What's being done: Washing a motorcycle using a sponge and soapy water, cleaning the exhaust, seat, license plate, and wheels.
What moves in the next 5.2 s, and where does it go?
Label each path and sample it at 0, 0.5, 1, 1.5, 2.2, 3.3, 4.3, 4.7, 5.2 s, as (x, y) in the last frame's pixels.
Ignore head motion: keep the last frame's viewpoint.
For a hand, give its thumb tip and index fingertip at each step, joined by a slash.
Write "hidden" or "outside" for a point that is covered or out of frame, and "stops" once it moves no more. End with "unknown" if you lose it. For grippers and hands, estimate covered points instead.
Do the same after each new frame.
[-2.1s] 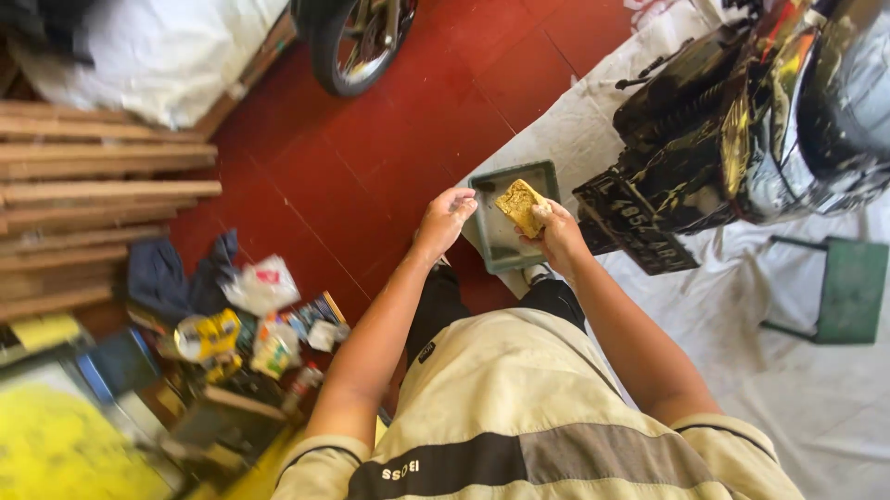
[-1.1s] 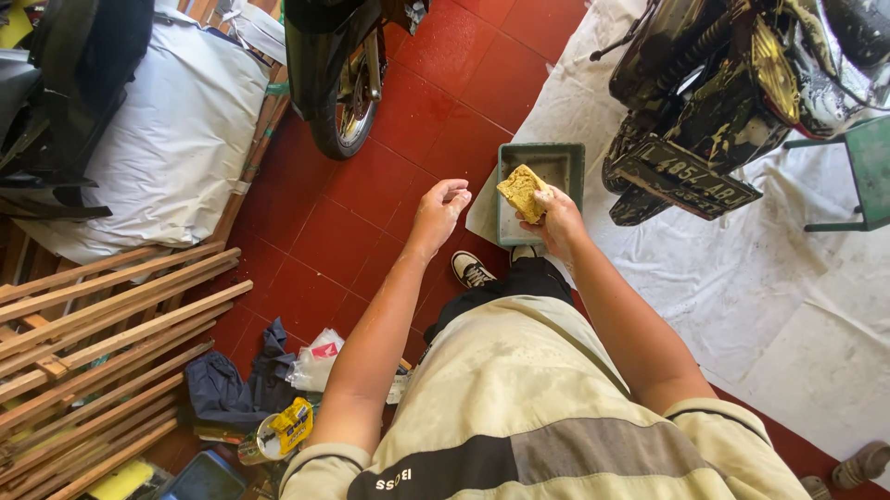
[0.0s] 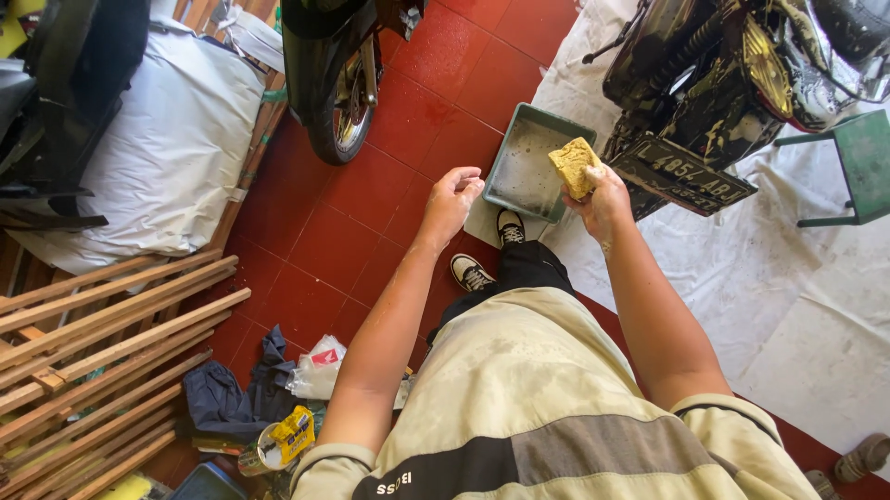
yellow sponge: (576, 167) (576, 142) (596, 99) (604, 39) (604, 31) outside outside outside outside
left hand: (482, 183)/(479, 170) (500, 150)/(498, 138) (554, 67)/(553, 58) outside outside outside outside outside outside
right hand: (590, 163)/(592, 154) (591, 139)/(592, 132) (609, 97)/(609, 93) (620, 34)/(621, 40) (616, 31)/(618, 42) outside outside outside outside

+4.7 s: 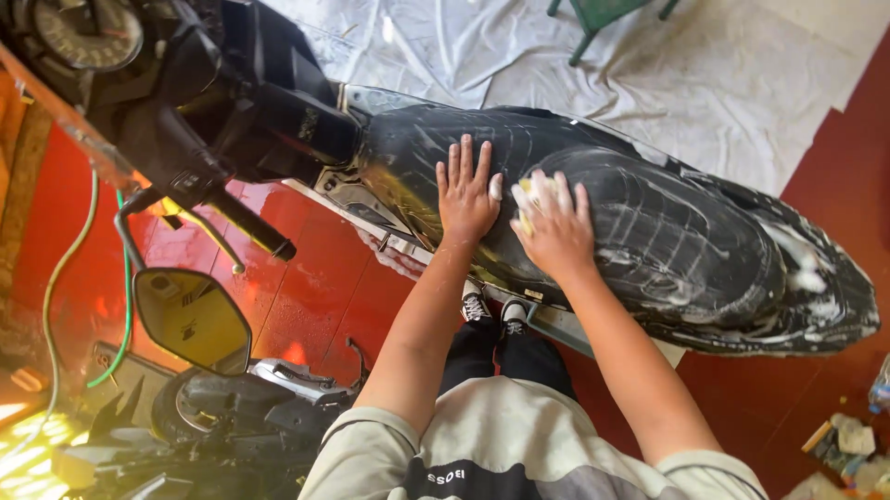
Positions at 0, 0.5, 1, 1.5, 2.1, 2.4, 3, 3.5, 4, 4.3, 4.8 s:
yellow sponge: (535, 199) (532, 133) (648, 202) (632, 287) (588, 339) (623, 340) (583, 327) (564, 325) (621, 317) (635, 332) (612, 341)
teal rectangular plastic basin: (559, 325) (559, 325) (559, 325) (559, 325) (559, 325) (559, 325) (592, 311) (592, 313) (587, 319) stops
left hand: (498, 177)/(486, 143) (458, 161)/(444, 131) (456, 165)/(449, 131) (540, 269)/(551, 238) (557, 343)/(563, 346) (563, 340)/(571, 339) (539, 315)/(541, 310) (543, 323)/(551, 323) (595, 338)/(604, 336) (592, 344)/(602, 346) (519, 310)/(517, 296)
right hand: (520, 218)/(529, 189) (512, 141)/(533, 127) (603, 203)/(632, 186) (590, 283)/(617, 266) (571, 349)/(580, 340) (619, 339)/(623, 333) (569, 330)/(581, 326) (559, 327)/(560, 319) (629, 319)/(632, 315) (647, 343)/(649, 337) (610, 330)/(627, 346)

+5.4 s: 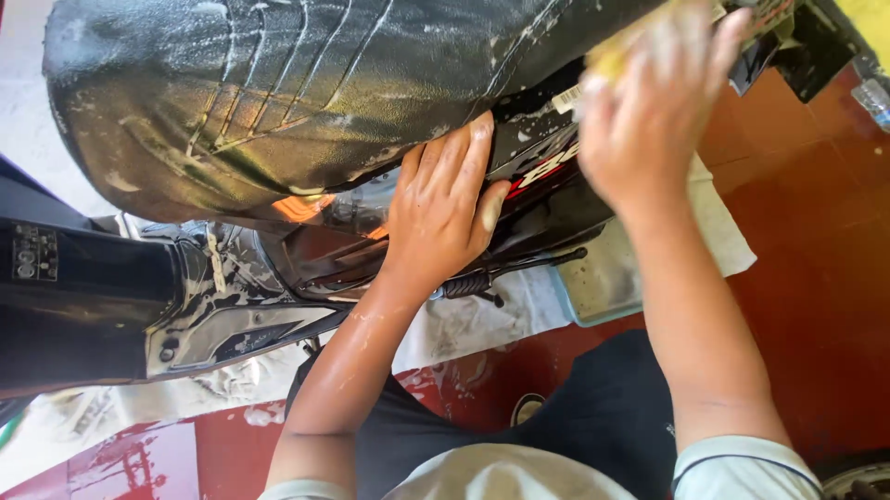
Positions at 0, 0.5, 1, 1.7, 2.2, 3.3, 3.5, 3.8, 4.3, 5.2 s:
yellow sponge: (633, 56) (500, 162) (461, 169) (392, 219) (262, 234) (673, 53) (540, 154) (732, 56) (727, 78) (774, 38)
left hand: (503, 185)/(481, 118) (495, 204)/(480, 142) (450, 223)/(422, 168) (373, 257)/(311, 236) (303, 267)/(259, 253) (490, 205)/(474, 168) (491, 222)/(477, 190) (498, 219)/(481, 186) (501, 221)/(477, 190) (604, 218)/(603, 163)
right hand: (607, 69)/(628, 48) (488, 167)/(511, 156) (432, 185)/(456, 158) (387, 235)/(365, 196) (276, 253)/(237, 236) (641, 82)/(698, 36) (515, 185)/(535, 135) (662, 107)/(727, 60) (697, 97)/(753, 58) (715, 74)/(725, 47)

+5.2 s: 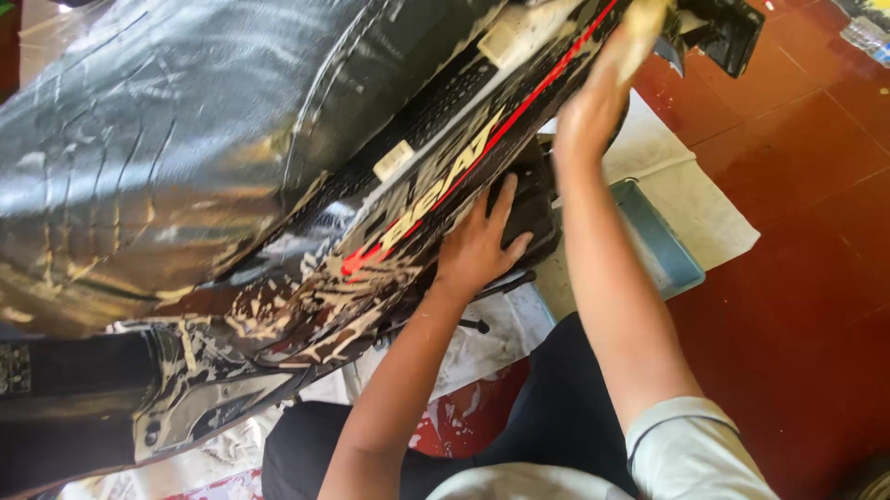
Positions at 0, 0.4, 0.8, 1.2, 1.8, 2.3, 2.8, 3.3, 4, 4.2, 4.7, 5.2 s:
yellow sponge: (640, 31) (651, 14) outside (587, 91) (545, 144) (538, 155) (523, 167) (563, 134) (554, 171) (561, 139) (551, 152) (548, 151)
left hand: (524, 238)/(508, 185) (530, 203)/(499, 192) (537, 199)/(491, 202) (533, 207)/(488, 184) (531, 193)/(488, 183) (518, 189)/(489, 182) (475, 198)/(471, 186) (520, 196)/(497, 182) (539, 200)/(499, 176) (541, 199)/(498, 183) (541, 198)/(495, 189) (543, 207)/(489, 192)

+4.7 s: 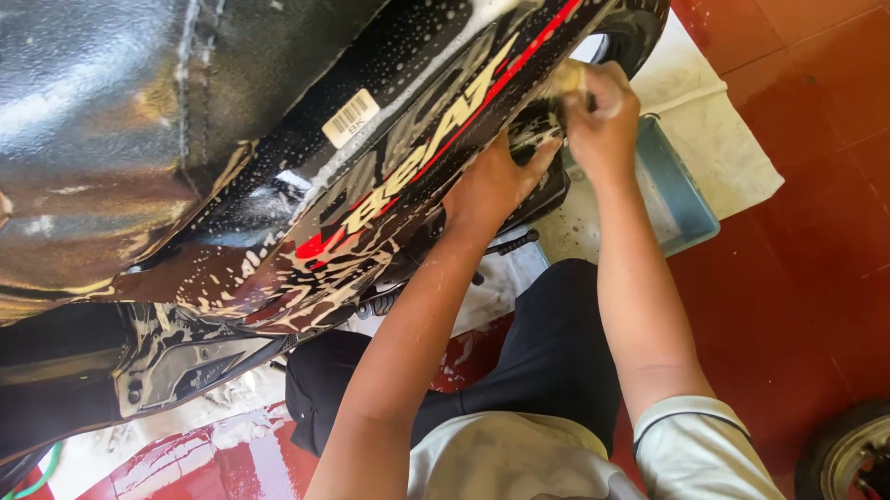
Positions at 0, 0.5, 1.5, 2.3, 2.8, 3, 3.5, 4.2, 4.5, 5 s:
yellow sponge: (570, 82) (566, 80) (569, 91) (567, 72) (565, 73) (566, 118) (577, 100) (574, 91) (594, 93) (571, 104)
left hand: (554, 145)/(497, 129) (556, 156)/(490, 133) (551, 143)/(489, 104) (551, 146)/(492, 124) (550, 144)/(484, 105) (551, 147)/(487, 109) (552, 142)/(490, 108) (551, 146)/(500, 108) (549, 141)/(500, 117) (548, 125)/(479, 102)
right hand: (569, 86)/(559, 79) (559, 94)/(554, 81) (556, 95)/(551, 79) (559, 82)/(551, 68) (553, 82)/(550, 71) (564, 122)/(556, 115) (561, 105)/(555, 91) (563, 92)/(555, 97) (590, 110)/(581, 96) (571, 116)/(561, 101)

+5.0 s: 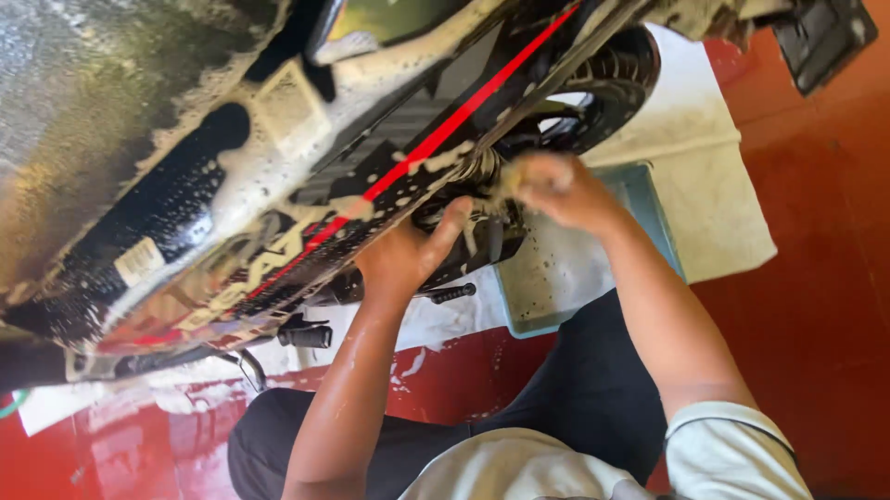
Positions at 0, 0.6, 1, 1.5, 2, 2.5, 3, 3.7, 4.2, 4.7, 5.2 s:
yellow sponge: (520, 179) (518, 135) (523, 141) (564, 196) (559, 283) (602, 260) (614, 258) (509, 134) (510, 134) (513, 153) (513, 174)
teal rectangular plastic basin: (584, 250) (584, 250) (584, 250) (584, 250) (585, 244) (590, 242) (587, 242) (577, 272) stops
left hand: (472, 212)/(411, 170) (485, 180)/(440, 174) (480, 188)/(443, 179) (578, 284)/(584, 272) (524, 289)/(511, 273) (522, 284)/(529, 274) (516, 283)/(520, 273) (498, 251)/(479, 241) (481, 176)/(489, 165) (481, 169)/(489, 143) (508, 164)/(474, 142)
right hand: (516, 192)/(511, 172) (514, 139)/(504, 130) (525, 153)/(515, 148) (567, 209)/(575, 206) (559, 285)/(557, 280) (600, 268)/(604, 262) (610, 263)/(615, 263) (506, 140)/(497, 110) (504, 150)/(495, 138) (522, 163)/(502, 141) (528, 176)/(502, 172)

